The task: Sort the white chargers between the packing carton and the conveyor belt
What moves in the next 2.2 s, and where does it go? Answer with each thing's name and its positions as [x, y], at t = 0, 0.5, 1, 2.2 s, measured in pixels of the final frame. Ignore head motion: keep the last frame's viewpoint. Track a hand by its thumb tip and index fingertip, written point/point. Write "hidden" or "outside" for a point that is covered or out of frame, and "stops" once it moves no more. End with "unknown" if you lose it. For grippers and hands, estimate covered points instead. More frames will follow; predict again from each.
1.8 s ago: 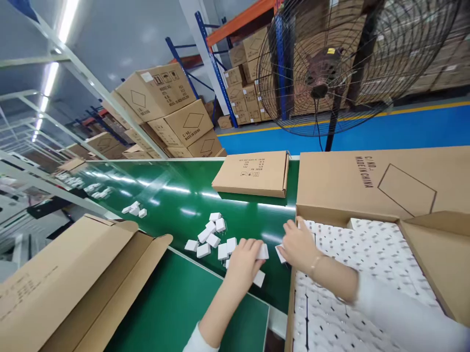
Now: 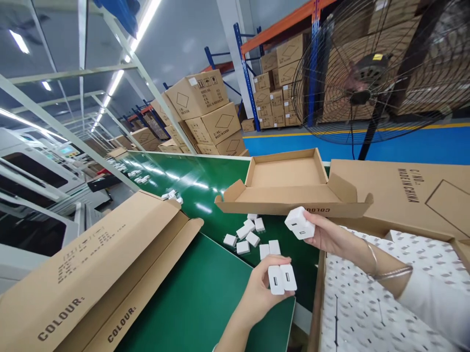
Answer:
pair of white chargers: [282, 279] [314, 263] [428, 246] hidden
pair of white chargers: [300, 223] [343, 227] outside hidden
left hand: [298, 294]/[291, 263] [320, 278]/[321, 253] [452, 264]/[432, 244] [362, 217]/[359, 206]
right hand: [299, 215]/[291, 223] [346, 209]/[332, 219] outside [392, 222]/[381, 215]

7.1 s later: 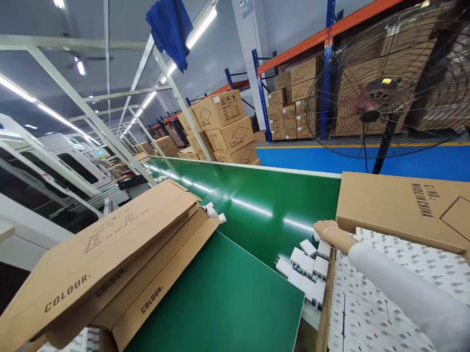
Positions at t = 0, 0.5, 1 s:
white charger: [316, 235] [359, 204] [401, 275]
white charger: hidden [307, 242] [330, 237]
right hand: [308, 230]/[309, 225] [354, 211]/[356, 206] [405, 286]/[387, 262]

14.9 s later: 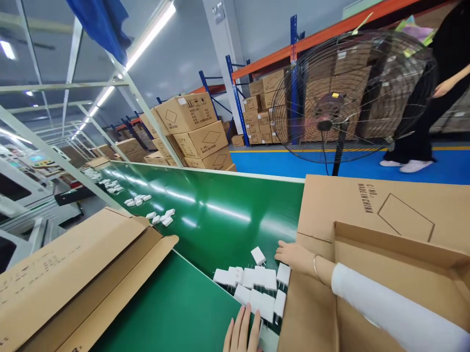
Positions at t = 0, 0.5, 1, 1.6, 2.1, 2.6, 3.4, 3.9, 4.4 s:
pair of white chargers: hidden [238, 273] [271, 255] [353, 339] outside outside outside outside outside
pair of white chargers: hidden [282, 244] [279, 265] outside outside outside hidden hidden outside
right hand: [288, 257]/[280, 265] [283, 247]/[282, 246] [286, 266]/[284, 272] outside/[395, 350] outside outside outside outside unknown

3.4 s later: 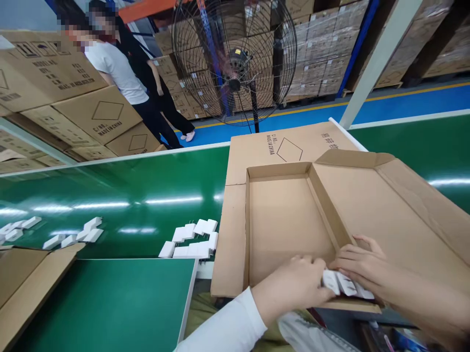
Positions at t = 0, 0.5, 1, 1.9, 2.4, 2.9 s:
pair of white chargers: [334, 283] [309, 288] [279, 283] hidden hidden hidden
pair of white chargers: [358, 287] [327, 291] [290, 278] stops
pair of white chargers: hidden hidden hidden [174, 220] [191, 228] [208, 234]
pair of white chargers: hidden hidden hidden [205, 210] [206, 228] [242, 235]
left hand: [337, 293]/[326, 276] [308, 314]/[309, 284] [214, 244]/[223, 234] [179, 224]/[177, 213] [181, 233]/[198, 223] [210, 239]/[208, 221]
right hand: [339, 269]/[328, 271] [337, 294]/[310, 276] unknown

